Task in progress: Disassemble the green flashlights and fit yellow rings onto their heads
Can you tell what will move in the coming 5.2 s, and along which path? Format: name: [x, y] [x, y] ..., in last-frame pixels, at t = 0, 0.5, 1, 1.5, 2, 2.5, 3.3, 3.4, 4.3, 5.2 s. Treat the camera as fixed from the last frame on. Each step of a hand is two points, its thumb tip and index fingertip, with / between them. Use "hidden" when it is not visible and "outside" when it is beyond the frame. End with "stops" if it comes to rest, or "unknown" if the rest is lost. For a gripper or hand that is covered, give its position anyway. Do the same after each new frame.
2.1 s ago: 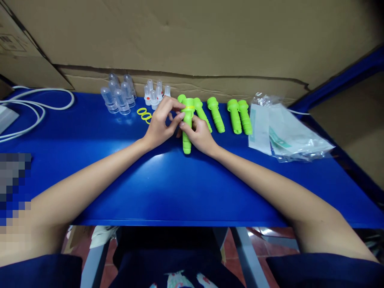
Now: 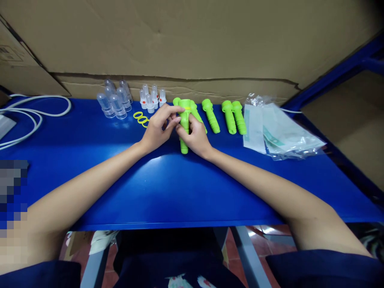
green flashlight with yellow ring: [185, 126] [185, 126] [184, 128] [183, 124] [186, 127] [192, 120] [219, 107] [219, 109] [222, 114] [222, 114]
green flashlight: [211, 116] [211, 116] [211, 116] [211, 116] [211, 116] [211, 116] [211, 116] [211, 116] [211, 116] [211, 108]
left hand: [180, 120]/[184, 113] [178, 118]/[182, 112] [179, 119]/[182, 112] [173, 117]/[173, 98] [175, 116]/[176, 104] [175, 117]/[180, 108] [174, 119]/[182, 117] [174, 119]/[182, 117] [175, 120]/[182, 120] [167, 101]/[160, 102]
right hand: [171, 124]/[179, 125] [172, 123]/[181, 126] [171, 126]/[179, 128] [169, 126]/[179, 117] [175, 117]/[176, 124] [184, 105]/[181, 114] [214, 104]/[219, 107] [213, 106]/[219, 106] [226, 92]/[227, 91] [204, 103]/[210, 94]

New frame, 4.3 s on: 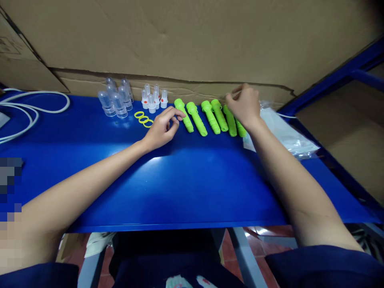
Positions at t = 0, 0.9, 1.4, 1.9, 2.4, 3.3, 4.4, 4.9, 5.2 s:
green flashlight: [211, 118] [212, 110] [183, 131] [185, 131] [186, 122] [186, 123] [187, 127] stops
yellow ring: [148, 124] [148, 124] [155, 121] [162, 117] [164, 109] [171, 112] [171, 118] stops
left hand: [177, 121]/[184, 121] [169, 102]/[163, 102] [152, 126]/[149, 125] [166, 118]/[162, 114] [166, 112]/[166, 110] [170, 119]/[163, 103] [169, 123]/[159, 105] [168, 123]/[157, 103] [166, 123]/[150, 101]
right hand: [227, 95]/[227, 94] [205, 105]/[211, 97] [175, 131]/[172, 116] [177, 129]/[174, 115] [178, 122]/[178, 104] [182, 123]/[176, 105] [178, 129]/[174, 115] [179, 131]/[173, 117] [177, 131]/[171, 117]

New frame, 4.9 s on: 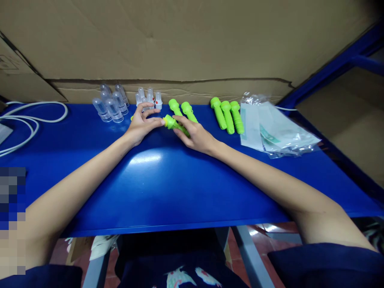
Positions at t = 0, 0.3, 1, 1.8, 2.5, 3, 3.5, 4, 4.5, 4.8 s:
green flashlight: [181, 129] [180, 130] [179, 132] [178, 132] [178, 134] [179, 135] [181, 134] [182, 134] [183, 134] [182, 140]
yellow ring: [165, 122] [164, 122] [164, 126] [163, 127] [164, 129] [166, 131] [167, 131] [168, 129] [169, 128] [166, 132]
left hand: [163, 125]/[151, 106] [162, 124]/[145, 104] [162, 125]/[146, 105] [162, 126]/[147, 106] [162, 130]/[155, 106] [165, 132]/[159, 108] [166, 132]/[161, 106] [166, 130]/[161, 108] [171, 128]/[170, 120] [168, 127]/[171, 127]
right hand: [174, 132]/[168, 118] [173, 132]/[166, 119] [173, 135]/[167, 123] [173, 135]/[167, 124] [174, 137]/[161, 123] [177, 137]/[161, 125] [176, 138]/[164, 125] [177, 137]/[168, 125] [175, 138]/[171, 126] [166, 141]/[174, 130]

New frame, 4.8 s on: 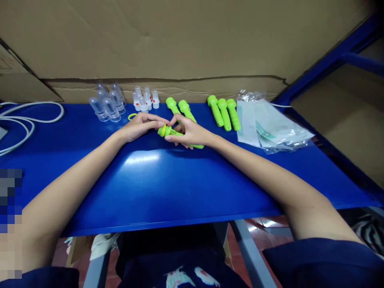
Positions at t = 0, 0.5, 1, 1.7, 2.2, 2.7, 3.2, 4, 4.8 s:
yellow ring: [164, 130] [165, 134] [167, 134] [167, 133] [167, 133] [168, 132] [167, 136] [167, 129] [174, 115]
left hand: [166, 125]/[169, 125] [165, 135]/[166, 130] [166, 135]/[165, 129] [167, 131]/[164, 127] [164, 134]/[165, 127] [164, 132]/[165, 126] [170, 139]/[168, 130] [167, 129]/[165, 122] [175, 124]/[166, 117]
right hand: [164, 140]/[171, 128] [164, 146]/[173, 135] [165, 145]/[174, 136] [164, 144]/[175, 135] [166, 143]/[176, 135] [167, 141]/[177, 135] [168, 145]/[177, 139] [167, 136]/[171, 130] [167, 128]/[177, 113]

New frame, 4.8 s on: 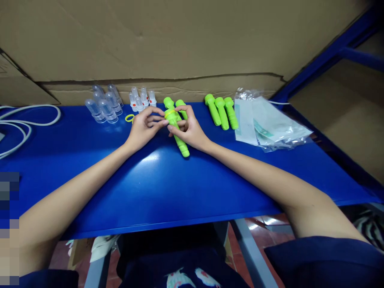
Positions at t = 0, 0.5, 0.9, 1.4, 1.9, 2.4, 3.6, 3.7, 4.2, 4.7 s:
left hand: [172, 124]/[163, 117] [173, 124]/[166, 117] [172, 126]/[168, 118] [173, 127]/[168, 119] [172, 128]/[167, 120] [170, 128]/[168, 121] stops
right hand: [164, 129]/[174, 113] [166, 128]/[175, 114] [165, 131]/[174, 115] [164, 131]/[176, 119] [164, 131]/[174, 118] [164, 132]/[174, 119] [164, 132]/[174, 120] stops

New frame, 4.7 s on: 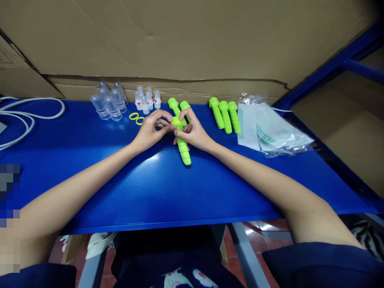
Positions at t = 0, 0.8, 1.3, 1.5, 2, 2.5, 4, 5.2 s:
left hand: [178, 128]/[171, 123] [176, 126]/[172, 125] [173, 123]/[170, 119] [175, 126]/[171, 117] [174, 124]/[175, 117] [173, 125]/[175, 119] [166, 120]/[165, 115] [163, 126]/[160, 129]
right hand: [168, 133]/[179, 122] [167, 131]/[175, 121] [167, 135]/[175, 118] [166, 137]/[177, 118] [166, 134]/[180, 119] [168, 133]/[180, 117] [170, 127]/[174, 119] [166, 131]/[168, 121]

